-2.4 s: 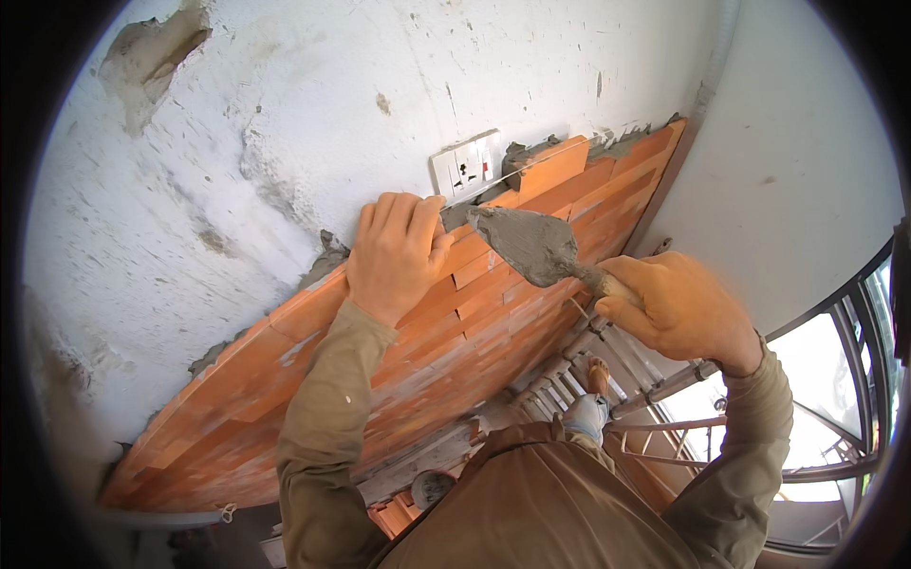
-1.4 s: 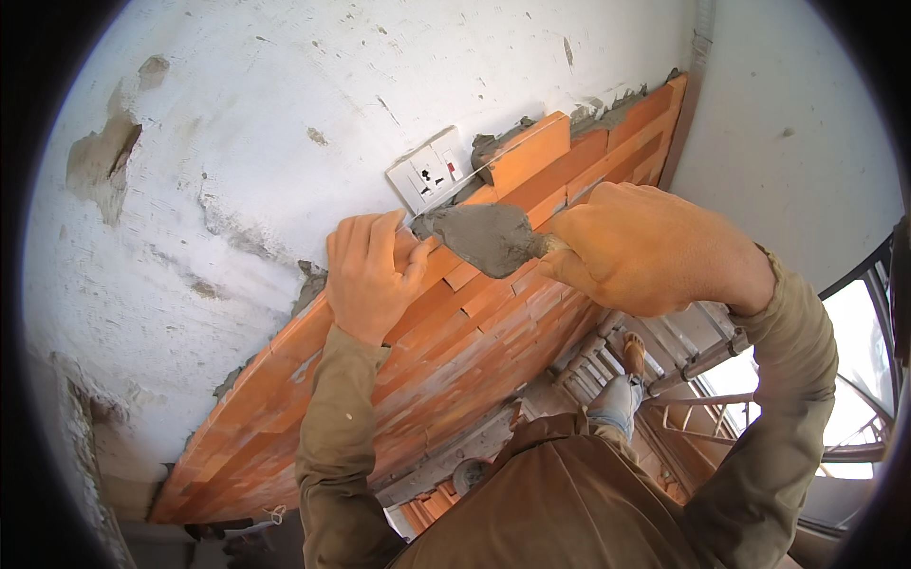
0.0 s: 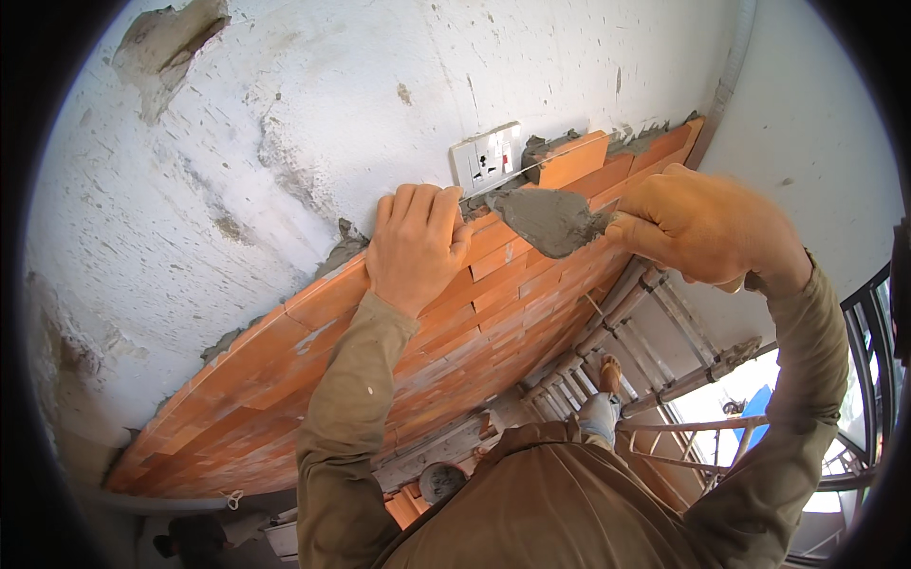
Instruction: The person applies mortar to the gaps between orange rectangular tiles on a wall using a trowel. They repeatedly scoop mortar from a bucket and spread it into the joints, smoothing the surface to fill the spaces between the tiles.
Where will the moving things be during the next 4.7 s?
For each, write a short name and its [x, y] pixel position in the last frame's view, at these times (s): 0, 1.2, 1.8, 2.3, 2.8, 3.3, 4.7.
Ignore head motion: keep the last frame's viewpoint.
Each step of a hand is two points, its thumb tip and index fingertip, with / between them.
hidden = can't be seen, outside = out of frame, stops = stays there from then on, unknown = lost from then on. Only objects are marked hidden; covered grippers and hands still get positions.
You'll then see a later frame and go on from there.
pointed steel trowel with wooden handle: [564, 225] [520, 410] [485, 457] [468, 482] [470, 485] [459, 493] [535, 320]
left hand: [457, 225]/[456, 196] [517, 459]/[499, 453] [563, 459]/[539, 473] [538, 464]/[520, 478] [537, 462]/[523, 476] [540, 465]/[524, 477] [373, 324]/[358, 306]
right hand: [622, 221]/[654, 236] [549, 415]/[553, 403] [495, 441]/[501, 434] [471, 471]/[472, 465] [473, 476]/[479, 470] [466, 480]/[478, 477] [572, 351]/[558, 330]

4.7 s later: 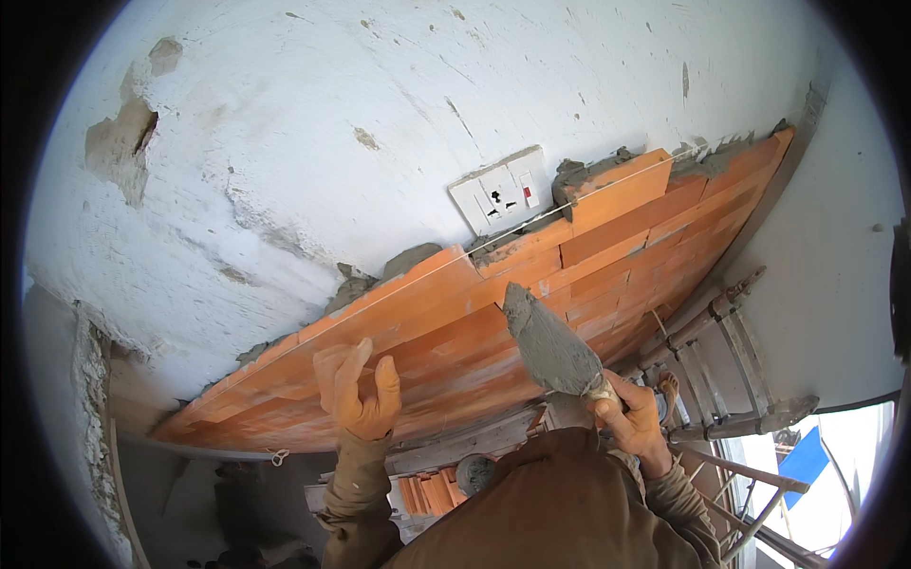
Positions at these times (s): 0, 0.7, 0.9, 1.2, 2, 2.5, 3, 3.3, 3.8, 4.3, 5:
pointed steel trowel with wooden handle: [565, 361] [546, 330] [535, 327] [514, 330] [479, 323] [510, 363] [508, 333] [512, 346] [540, 355] [525, 367] [529, 338]
left hand: [380, 359]/[364, 343] [419, 261]/[415, 250] [415, 254]/[410, 244] [415, 248]/[412, 242] stops
right hand: [595, 405]/[590, 373] [590, 396]/[594, 357] [584, 394]/[602, 348] [567, 403]/[589, 353] [510, 416]/[543, 367] [574, 450]/[597, 389] [581, 420]/[595, 359] [588, 430]/[599, 363] [627, 422]/[631, 360] [620, 420]/[610, 367] [642, 407]/[645, 338]

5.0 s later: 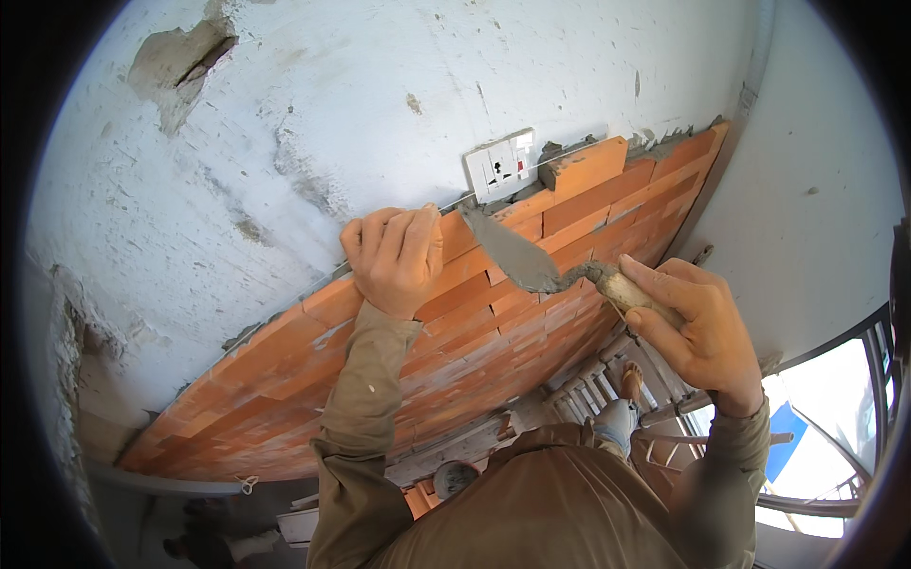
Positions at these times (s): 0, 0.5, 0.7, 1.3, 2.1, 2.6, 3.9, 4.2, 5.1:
pointed steel trowel with wooden handle: [538, 273] [554, 279] [546, 282] [560, 306] [542, 271] [550, 284] [566, 277] [566, 265] [563, 235]
right hand: [639, 317]/[631, 262] [647, 303]/[630, 272] [637, 305]/[616, 278] [650, 343]/[637, 301] [645, 303]/[632, 257] [645, 306]/[621, 284] [661, 299]/[631, 282] [656, 308]/[651, 263] [653, 255]/[637, 212]

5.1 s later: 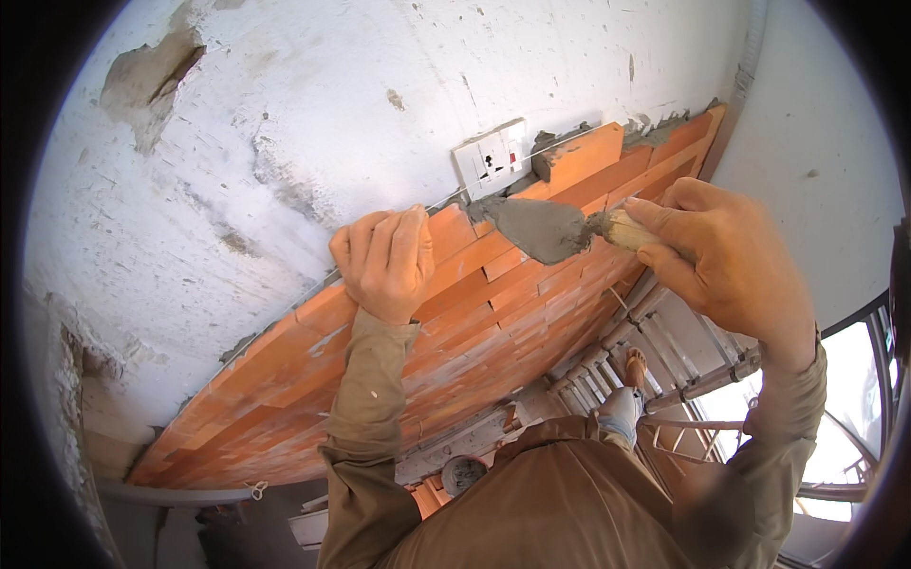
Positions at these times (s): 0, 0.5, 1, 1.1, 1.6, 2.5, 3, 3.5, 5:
pointed steel trowel with wooden handle: [561, 230] [556, 234] [588, 214] [588, 210] [570, 233] [559, 253] [561, 245] [572, 249] [479, 448]
left hand: [421, 213]/[419, 207] [423, 212]/[421, 207] [422, 213]/[420, 206] [422, 213]/[420, 206] [416, 214]/[420, 209] [412, 214]/[418, 207] [410, 213]/[415, 207] [413, 214]/[415, 208] [567, 469]/[560, 480]
right hand: [656, 248]/[637, 204] [656, 253]/[641, 209] [679, 239]/[659, 193] [687, 237]/[670, 199] [667, 284]/[648, 232] [659, 294]/[651, 251] [643, 283]/[636, 241] [670, 293]/[666, 248] [503, 436]/[509, 427]

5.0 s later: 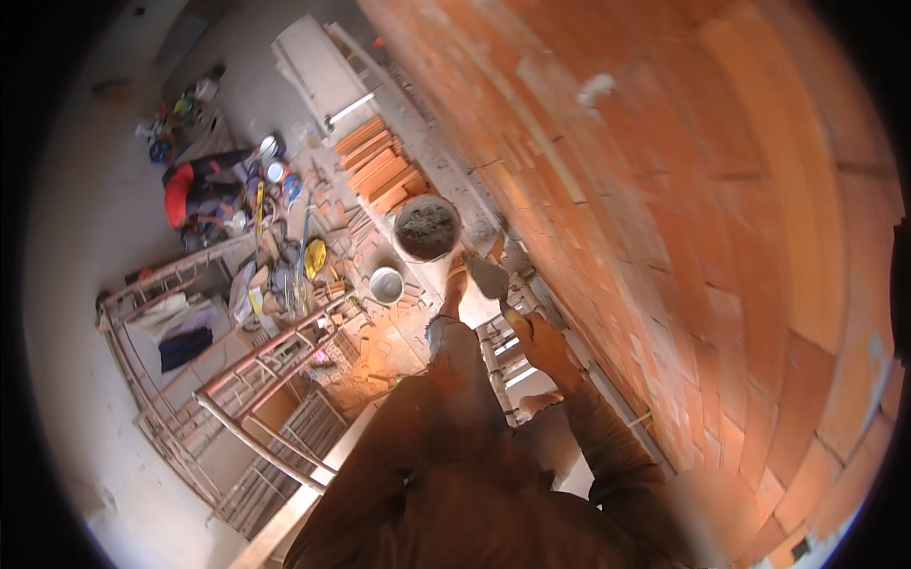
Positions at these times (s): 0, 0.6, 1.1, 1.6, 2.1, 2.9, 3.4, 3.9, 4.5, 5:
pointed steel trowel with wooden handle: [495, 287] [474, 245] [463, 233] [442, 245] [444, 254] [435, 254] [458, 242] [457, 237] [446, 236] [439, 250]
left hand: [464, 376]/[445, 360] [473, 366]/[443, 341] [483, 366]/[452, 345] [482, 364]/[453, 344] [484, 364]/[454, 343] [484, 365]/[454, 342] [483, 365]/[454, 342] [492, 361]/[458, 340] stops
right hand: [520, 329]/[528, 327] [503, 258]/[501, 248] [485, 240]/[483, 228] [458, 234]/[460, 233] [452, 237]/[455, 235] [462, 242]/[456, 235] [487, 242]/[482, 232] [480, 230]/[470, 225] [450, 217]/[452, 211] [462, 236]/[469, 237]

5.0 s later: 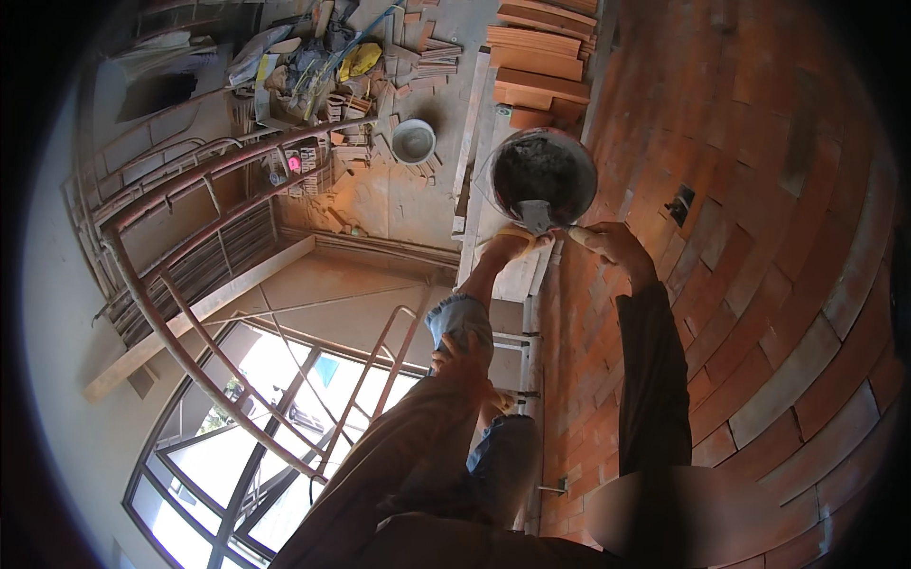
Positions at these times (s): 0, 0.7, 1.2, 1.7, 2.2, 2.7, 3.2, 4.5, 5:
pointed steel trowel with wooden handle: [539, 219] [616, 487] outside outside outside outside outside outside outside
left hand: [490, 388]/[470, 331] [501, 353]/[480, 318] [716, 529]/[737, 514] unknown
right hand: [584, 241]/[583, 239] [588, 536]/[585, 503] outside outside outside outside outside outside outside

